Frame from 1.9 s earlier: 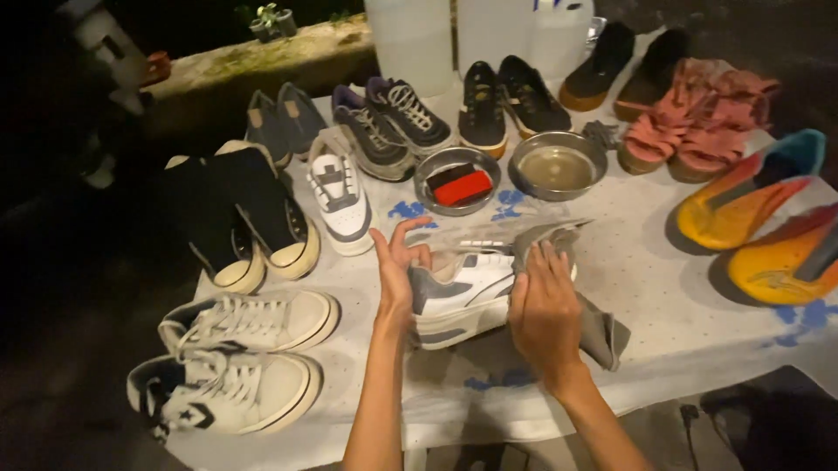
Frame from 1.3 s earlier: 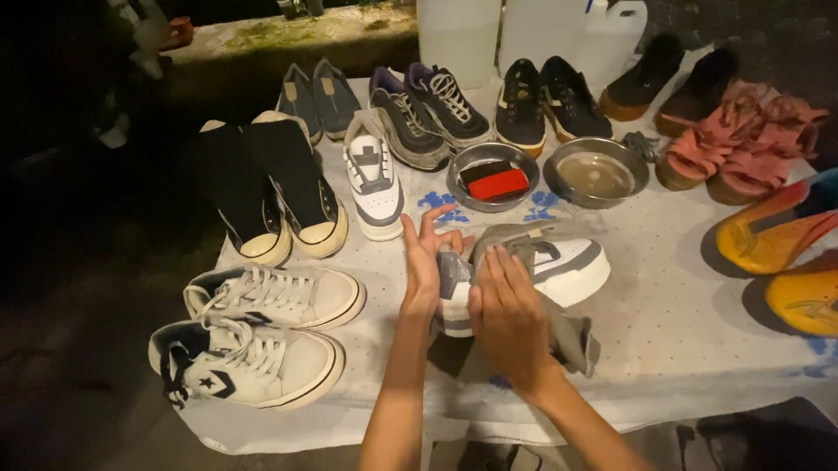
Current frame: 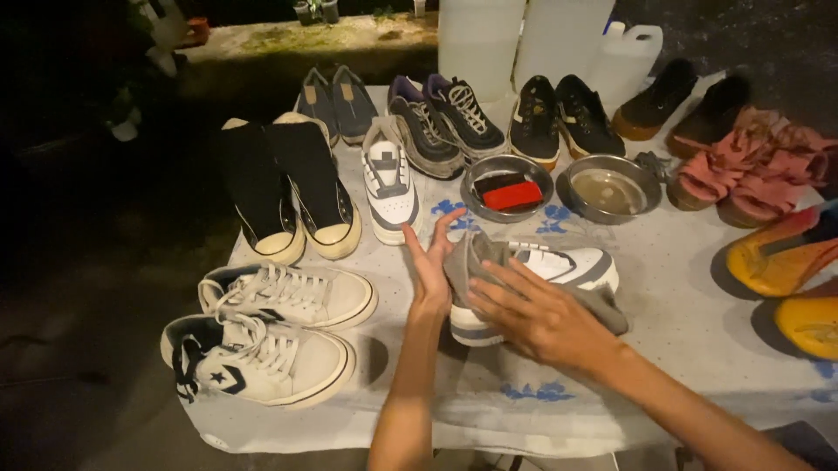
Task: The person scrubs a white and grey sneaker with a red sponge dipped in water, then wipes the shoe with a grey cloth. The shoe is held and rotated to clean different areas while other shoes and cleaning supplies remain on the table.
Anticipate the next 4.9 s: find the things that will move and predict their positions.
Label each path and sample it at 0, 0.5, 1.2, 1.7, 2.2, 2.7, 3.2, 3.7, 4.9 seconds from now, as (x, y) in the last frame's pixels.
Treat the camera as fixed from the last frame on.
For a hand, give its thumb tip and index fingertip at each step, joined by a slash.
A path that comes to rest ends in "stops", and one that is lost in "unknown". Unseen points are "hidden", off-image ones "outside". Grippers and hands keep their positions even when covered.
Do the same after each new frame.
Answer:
white and grey sneaker: (530, 285) (522, 293) (528, 287) (536, 280) (519, 289) (545, 290) (544, 298) (549, 308) (541, 311)
grey cloth: (511, 281) (587, 292) (548, 275) (490, 275) (573, 274) (520, 285) (669, 297) (616, 293) (574, 283)
left hand: (396, 228)/(457, 206) (410, 225)/(472, 213) (411, 222)/(471, 213) (419, 215)/(473, 206) (413, 221)/(473, 209) (422, 221)/(492, 207) (441, 226)/(506, 219) (458, 219)/(523, 221) (519, 283)/(530, 244)
right hand: (490, 321)/(468, 301) (635, 282)/(620, 286) (557, 324)/(532, 303) (467, 322)/(460, 308) (581, 296)/(578, 290) (500, 313)/(499, 308) (675, 265)/(669, 263) (608, 289)/(607, 289) (571, 294)/(559, 285)

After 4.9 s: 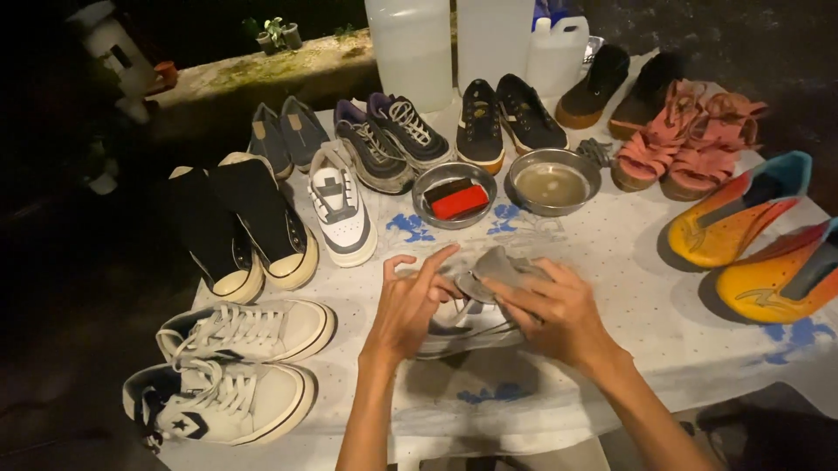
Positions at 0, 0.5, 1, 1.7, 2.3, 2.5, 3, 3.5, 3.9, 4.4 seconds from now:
white and grey sneaker: (471, 314) (471, 311) (473, 309) (486, 305) (487, 303) (488, 302) (489, 303) (489, 304) (503, 303) (502, 301)
grey cloth: (504, 281) (499, 293) (527, 309) (552, 300) (530, 292) (536, 286) (549, 302) (538, 297) (571, 299) (547, 278)
left hand: (442, 291)/(460, 249) (500, 368)/(465, 255) (482, 340)/(464, 263) (491, 338)/(463, 259) (485, 339)/(456, 255) (486, 341)/(460, 256) (484, 340)/(454, 255) (481, 340)/(456, 258) (481, 343)/(458, 262) (483, 339)/(469, 269)
right hand: (504, 293)/(489, 286) (506, 320)/(496, 313) (480, 304)/(498, 303) (511, 305)/(527, 295) (491, 305)/(512, 300) (494, 303)/(511, 298) (507, 304)/(525, 298) (497, 312)/(509, 302) (523, 294)/(539, 288) (516, 283)/(529, 273)

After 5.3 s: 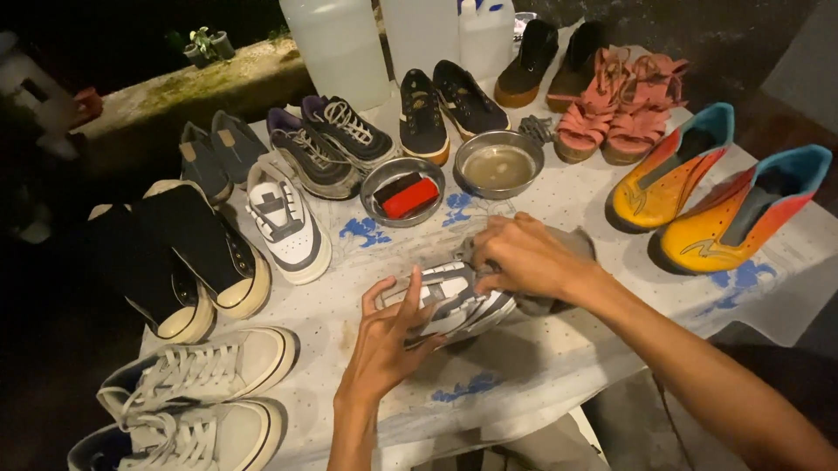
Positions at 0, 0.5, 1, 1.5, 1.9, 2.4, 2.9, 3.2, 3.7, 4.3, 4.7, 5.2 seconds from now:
white and grey sneaker: (463, 301) (455, 299) (455, 301) (453, 306) (454, 307) (458, 309) (459, 310) (456, 311) (448, 294) (430, 298) (431, 293) (418, 304)
grey cloth: (543, 268) (507, 272) (520, 274) (486, 266) (499, 257) (515, 281) (520, 279) (493, 267) (571, 274) (523, 292) (452, 357) (555, 259)
left hand: (446, 342)/(419, 273) (445, 340)/(423, 278) (446, 344)/(424, 279) (447, 341)/(419, 279) (446, 347)/(424, 285) (445, 347)/(416, 282) (442, 348)/(416, 279) (442, 346)/(415, 279) (436, 327)/(406, 269) (331, 284)/(358, 234) (325, 295)/(365, 241) (288, 327)/(341, 318)
right hand: (477, 295)/(482, 277) (463, 262)/(476, 257) (475, 254)/(491, 250) (482, 307)/(468, 289) (481, 276)/(475, 251) (503, 300)/(486, 297) (516, 302)/(502, 297) (481, 295)/(468, 275) (570, 231)/(564, 223) (511, 319)/(494, 256) (442, 363)/(448, 339) (573, 241)/(574, 210)

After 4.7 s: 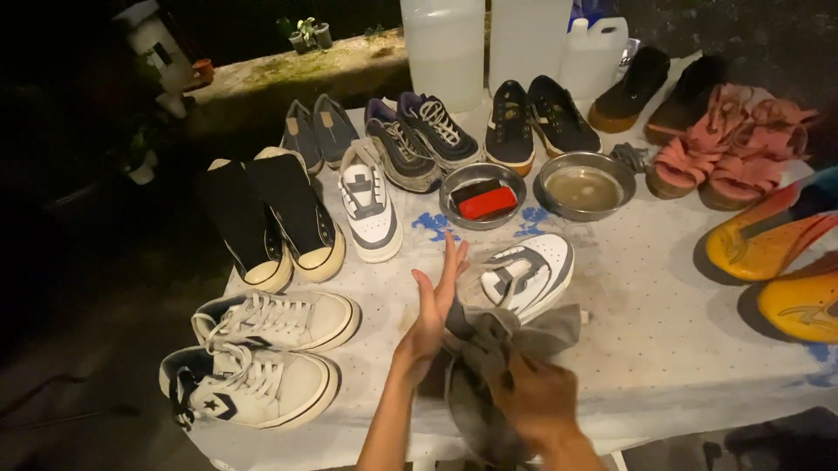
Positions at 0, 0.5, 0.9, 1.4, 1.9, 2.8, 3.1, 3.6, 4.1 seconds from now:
white and grey sneaker: (511, 293) (495, 300) (495, 300) (495, 300) (488, 298) (485, 328) (492, 297) (521, 276) (504, 284)
grey cloth: (504, 364) (636, 290) (633, 305) (647, 308) (641, 310) (641, 310) (641, 310) (680, 298) (601, 277)
left hand: (415, 272)/(451, 232) (372, 294)/(415, 298) (619, 356)/(632, 302) (541, 300)/(562, 283) (407, 320)/(428, 285) (412, 276)/(455, 301) (424, 245)/(458, 273) (541, 261)/(498, 245) (544, 356)/(511, 319)
right hand: (493, 367)/(503, 345) (660, 276)/(667, 244) (651, 297)/(653, 255) (682, 301)/(732, 242) (461, 320)/(465, 303) (484, 271)/(463, 267) (563, 265)/(566, 229) (717, 268)/(722, 240) (620, 299)/(600, 229)

